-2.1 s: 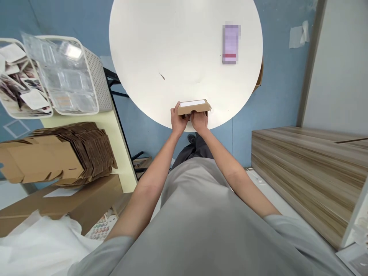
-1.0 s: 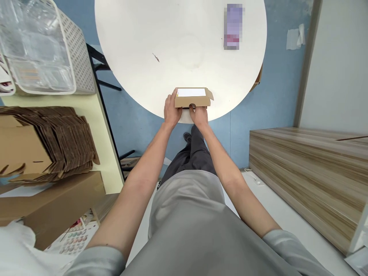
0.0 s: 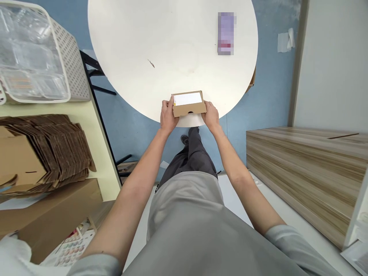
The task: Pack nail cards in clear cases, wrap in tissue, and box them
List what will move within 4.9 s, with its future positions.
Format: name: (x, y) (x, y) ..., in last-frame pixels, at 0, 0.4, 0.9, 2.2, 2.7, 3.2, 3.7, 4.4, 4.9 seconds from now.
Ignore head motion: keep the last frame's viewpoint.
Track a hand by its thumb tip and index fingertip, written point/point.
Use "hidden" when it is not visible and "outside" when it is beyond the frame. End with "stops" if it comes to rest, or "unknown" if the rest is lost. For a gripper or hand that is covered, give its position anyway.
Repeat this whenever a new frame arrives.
brown cardboard box with white label: (189, 103) (191, 110) (192, 108) (190, 107) (189, 108) (189, 108) (188, 109) (188, 107) (193, 113)
left hand: (184, 110)/(175, 95) (180, 119)/(178, 107) (176, 115)/(176, 101) (177, 105)/(177, 96) (176, 106)/(176, 96) (170, 104)/(177, 95) (172, 104)/(175, 100) (172, 103)/(174, 97) (183, 126)/(181, 118)
right hand: (203, 110)/(201, 102) (205, 120)/(201, 106) (205, 114)/(201, 101) (203, 103)/(201, 96) (202, 103)/(201, 100) (203, 109)/(201, 104) (203, 108)/(203, 107) (200, 109)/(199, 108) (205, 118)/(205, 116)

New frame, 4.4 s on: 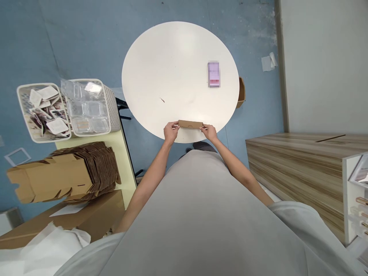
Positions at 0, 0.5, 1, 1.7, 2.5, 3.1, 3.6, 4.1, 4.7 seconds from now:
brown cardboard box with white label: (190, 124) (195, 129) (204, 129) (232, 106) (237, 84) (237, 84) hidden hidden hidden
left hand: (178, 126)/(179, 121) (187, 142)/(186, 135) (198, 146)/(196, 138) (241, 109)/(237, 101) (235, 93)/(232, 91) (195, 118)/(193, 115) (136, 130)/(136, 126) (102, 138)/(103, 136) (106, 121)/(88, 117)
right hand: (200, 128)/(199, 127) (204, 134)/(204, 132) (214, 137)/(216, 137) (256, 104)/(258, 107) (250, 82)/(248, 84) (216, 94)/(214, 99) (166, 112)/(170, 115) (126, 113)/(134, 116) (98, 105)/(114, 110)

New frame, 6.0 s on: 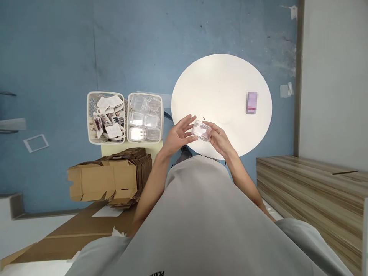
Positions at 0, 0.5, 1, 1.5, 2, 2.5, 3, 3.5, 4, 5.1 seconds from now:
clear hinged plastic case: (201, 130) (196, 137) (200, 139) (207, 135) (193, 124) (183, 123) (193, 127) (221, 129) (228, 133) (216, 136)
white card of press-on nails: (114, 131) (114, 131) (114, 131) (114, 131) (115, 130) (120, 130) (113, 108) (216, 133) (221, 138) (214, 136)
left hand: (199, 137)/(194, 113) (199, 142)/(198, 125) (202, 146)/(204, 131) (201, 135)/(201, 122) (122, 123)/(113, 123) (121, 135)/(114, 135) (113, 115)/(108, 113) (209, 141)/(215, 139) (220, 148)/(223, 142) (217, 142)/(212, 132)
right hand: (205, 128)/(201, 123) (194, 148)/(194, 131) (198, 151)/(197, 135) (209, 129)/(206, 131) (193, 122)/(195, 122) (183, 120)/(187, 121) (195, 122)/(196, 123) (227, 125)/(219, 126) (236, 127)/(226, 128) (221, 140)/(221, 128)

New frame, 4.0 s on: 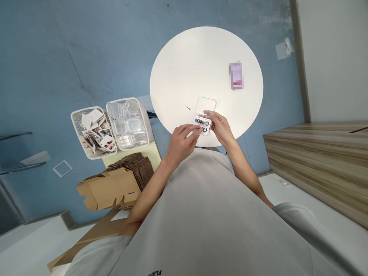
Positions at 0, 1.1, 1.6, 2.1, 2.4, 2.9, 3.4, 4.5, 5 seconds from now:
clear hinged plastic case: (204, 117) (192, 125) (181, 124) (177, 113) stops
white card of press-on nails: (202, 125) (191, 125) (181, 124) (176, 113) stops
white tissue sheet: hidden hidden hidden hidden hidden hidden outside outside (155, 239)
left hand: (200, 135)/(202, 129) (193, 130)/(191, 121) (181, 127)/(177, 122) (159, 145)/(158, 142) (169, 158)/(168, 155) (164, 209)/(163, 200) outside outside (148, 259)/(119, 266)
right hand: (209, 109)/(203, 112) (197, 127)/(198, 113) (183, 129)/(189, 125) (179, 115)/(181, 112) (184, 118)/(184, 115) (161, 175)/(163, 168) (138, 275)/(141, 251) outside (173, 211)/(176, 198)

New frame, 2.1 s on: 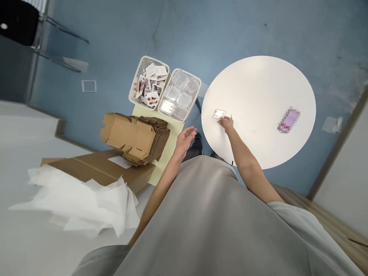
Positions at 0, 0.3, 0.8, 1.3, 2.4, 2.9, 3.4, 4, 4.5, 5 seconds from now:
white tissue sheet: hidden hidden hidden (87, 237) (65, 257) (149, 208) (226, 161) (238, 145) stops
left hand: (196, 131)/(194, 128) (196, 148)/(194, 144) (168, 187)/(168, 178) (117, 242)/(110, 235) (81, 257)/(87, 243) (133, 221)/(105, 208) (201, 144)/(194, 139) (220, 132)/(220, 130) stops
right hand: (219, 118)/(223, 116) (223, 123)/(224, 121) (183, 158)/(185, 152) (111, 227)/(122, 207) (90, 253)/(101, 223) (183, 197)/(187, 187) (255, 159)/(252, 156) (258, 146)/(259, 148) (255, 141)/(263, 138) (226, 144)/(233, 134)

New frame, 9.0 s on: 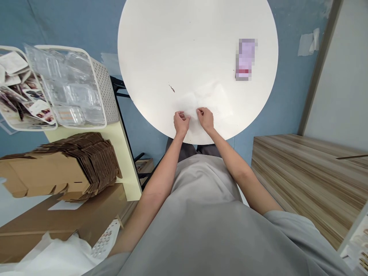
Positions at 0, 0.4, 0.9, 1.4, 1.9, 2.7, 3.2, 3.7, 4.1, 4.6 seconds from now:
clear hinged plastic case: (193, 113) (191, 113) (195, 111) (201, 108) (189, 116) (198, 111) (172, 102) (146, 82) (145, 83) (146, 91)
white tissue sheet: (202, 108) (201, 107) (204, 106) (205, 106) (193, 114) (199, 111) (172, 102) (146, 82) (145, 83) (146, 91)
left hand: (188, 117)/(183, 113) (186, 117)/(181, 111) (194, 111)/(190, 108) (196, 110)/(192, 108) (184, 117)/(182, 113) (195, 115)/(192, 113) (171, 108)/(170, 107) unknown
right hand: (197, 109)/(196, 111) (193, 112)/(193, 110) (198, 108)/(197, 110) (208, 107)/(207, 104) (194, 117)/(193, 116) (202, 112)/(204, 113) (175, 107)/(181, 107) (154, 87)/(157, 87) (159, 89)/(161, 90) (162, 105)/(162, 108)

